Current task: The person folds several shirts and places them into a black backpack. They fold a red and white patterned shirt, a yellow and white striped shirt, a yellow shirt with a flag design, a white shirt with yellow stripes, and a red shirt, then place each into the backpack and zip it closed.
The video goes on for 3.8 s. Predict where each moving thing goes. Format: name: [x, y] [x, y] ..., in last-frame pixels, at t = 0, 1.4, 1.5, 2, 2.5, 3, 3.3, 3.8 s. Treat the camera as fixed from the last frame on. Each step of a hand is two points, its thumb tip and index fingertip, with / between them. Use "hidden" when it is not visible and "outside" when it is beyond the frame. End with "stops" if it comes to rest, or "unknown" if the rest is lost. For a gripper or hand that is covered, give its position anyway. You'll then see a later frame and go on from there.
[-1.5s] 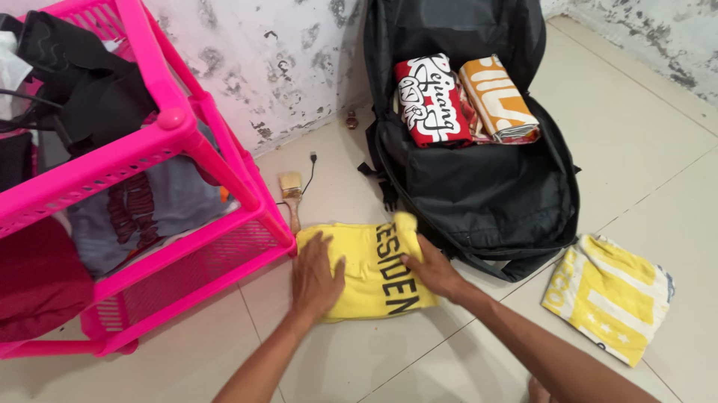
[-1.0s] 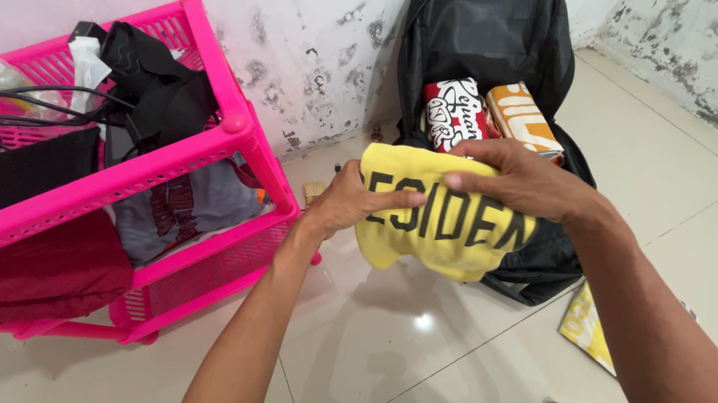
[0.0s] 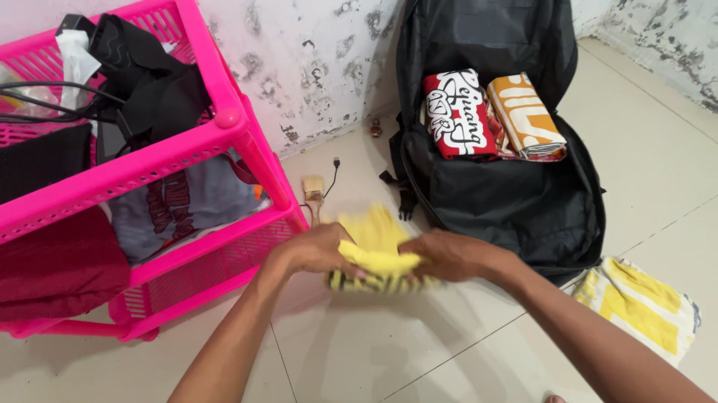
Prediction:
yellow shirt with black flag print: [378, 255] [380, 299] [381, 300] [387, 308] [386, 301] [382, 298] [380, 297] [387, 300]
left hand: [358, 272]/[352, 260] [386, 372]/[374, 349] [393, 329]/[375, 322] [390, 230]/[369, 226] [380, 215]/[363, 195] [375, 273]/[352, 239] [378, 269]/[352, 233] [400, 289]/[383, 252]
right hand: [409, 278]/[404, 266] [424, 372]/[415, 343] [410, 328]/[412, 321] [399, 260]/[412, 253] [420, 261]/[426, 248] [390, 281]/[380, 254] [392, 248]/[392, 219] [395, 251]/[394, 236]

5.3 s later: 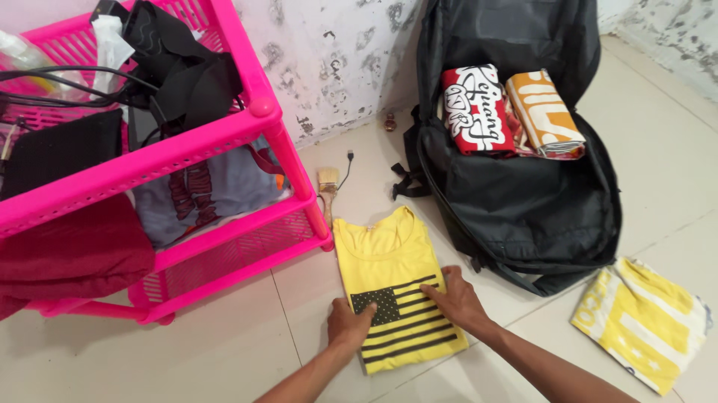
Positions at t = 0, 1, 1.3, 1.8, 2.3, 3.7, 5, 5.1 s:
yellow shirt with black flag print: [397, 293] [398, 245] [419, 194] [425, 216] [422, 242] [454, 189] [461, 233] [462, 236]
left hand: [373, 305]/[351, 304] [366, 250]/[366, 231] [381, 212]/[374, 175] [386, 195]/[375, 177] [470, 213]/[458, 201] [429, 158]/[464, 159] [454, 194]/[451, 189] [461, 206]/[436, 194]
right hand: [424, 287]/[445, 274] [436, 226]/[433, 229] [472, 168]/[480, 159] [462, 216]/[471, 201] [463, 251]/[442, 206] [495, 193]/[508, 183] [478, 211]/[465, 210] [477, 216]/[471, 204]

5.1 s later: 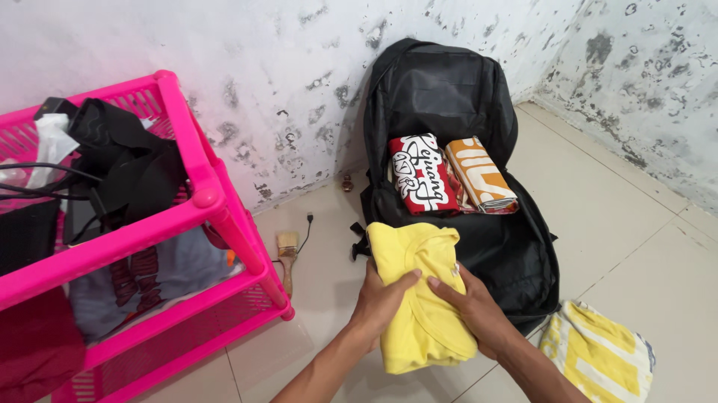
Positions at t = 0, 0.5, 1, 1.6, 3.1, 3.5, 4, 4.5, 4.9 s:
yellow shirt with black flag print: [421, 298] [467, 265] [472, 247] [457, 249] [492, 253] [482, 268] [485, 242] [491, 252] [466, 274]
left hand: [416, 268]/[393, 256] [450, 253]/[427, 247] [453, 221]/[470, 224] [427, 225]/[452, 221] [566, 265]/[537, 183] [502, 240]/[476, 191] [490, 225]/[445, 175] [496, 236]/[445, 217] [403, 225]/[455, 230]
right hand: [432, 278]/[426, 263] [474, 256]/[483, 235] [486, 240]/[495, 217] [421, 240]/[434, 191] [527, 250]/[484, 229] [518, 233]/[471, 219] [533, 220]/[477, 208] [536, 222]/[471, 217] [417, 282]/[434, 238]

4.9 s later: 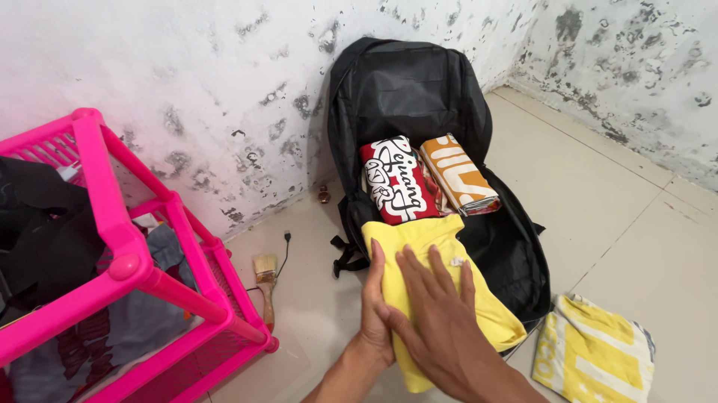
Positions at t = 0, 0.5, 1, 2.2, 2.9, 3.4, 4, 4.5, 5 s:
yellow shirt with black flag print: [440, 293] [427, 286] [455, 269] [448, 169] [463, 172] [462, 179] [460, 177] [450, 169] [456, 178]
left hand: [366, 247]/[426, 241] [372, 232]/[427, 231] [441, 265]/[419, 244] [441, 186]/[423, 164] [466, 175]/[448, 144] [486, 170]/[461, 149] [477, 169]/[450, 144] [426, 188]/[403, 165] [442, 238]/[419, 209]
right hand: [387, 308]/[402, 255] [464, 239]/[433, 259] [459, 254]/[462, 232] [465, 147]/[480, 129] [486, 126]/[506, 117] [489, 106]/[496, 109] [495, 113]/[516, 97] [436, 186]/[444, 157] [445, 246]/[462, 213]

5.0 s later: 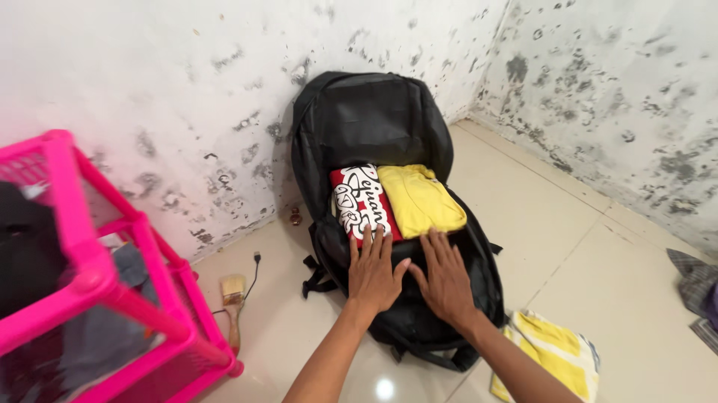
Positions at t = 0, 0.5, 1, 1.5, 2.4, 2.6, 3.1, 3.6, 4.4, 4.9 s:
white and yellow California shirt: [552, 356] [552, 356] [552, 356] [563, 357] [417, 305] [398, 311] [374, 312] [339, 336] [398, 335] [401, 337]
left hand: [408, 258]/[386, 231] [380, 333]/[365, 293] [354, 359]/[345, 335] [398, 380]/[389, 359] [406, 327]/[399, 305] [362, 348]/[366, 316] [317, 342]/[334, 314] [226, 338]/[298, 303] [276, 328]/[356, 324] [365, 394]/[368, 360]
right hand: [411, 266]/[426, 234] [489, 360]/[507, 336] [487, 377]/[534, 359] [545, 352]/[554, 333] [469, 303]/[438, 309] [465, 308]/[407, 345] [402, 300]/[376, 312] [336, 319]/[318, 339] [391, 302]/[378, 316] [414, 293]/[400, 309]

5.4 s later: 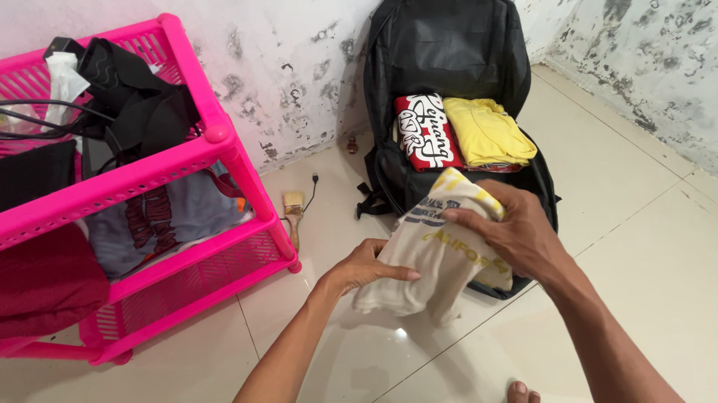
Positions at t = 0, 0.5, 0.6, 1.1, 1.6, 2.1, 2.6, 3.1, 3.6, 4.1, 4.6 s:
white and yellow California shirt: [442, 249] [443, 269] [446, 270] [399, 255] [372, 223] [402, 307] [378, 314] [377, 305] [376, 303] [375, 298] [371, 300]
left hand: [415, 280]/[412, 260] [449, 256]/[451, 219] [455, 260]/[450, 224] [418, 227]/[393, 214] [350, 225]/[358, 218] [377, 252]/[368, 246] [352, 268]/[353, 256] [406, 361]/[377, 289] [384, 377]/[373, 297] [346, 357]/[351, 345] [343, 332]/[314, 328]
right hand: [447, 215]/[451, 208] [440, 228]/[445, 222] [443, 229]/[444, 222] [452, 229]/[447, 210] [395, 233]/[390, 212] [416, 247]/[414, 242] [404, 232]/[405, 228] [400, 322]/[419, 314] [423, 331]/[431, 322] [414, 313]/[424, 305] [409, 326]/[422, 327]

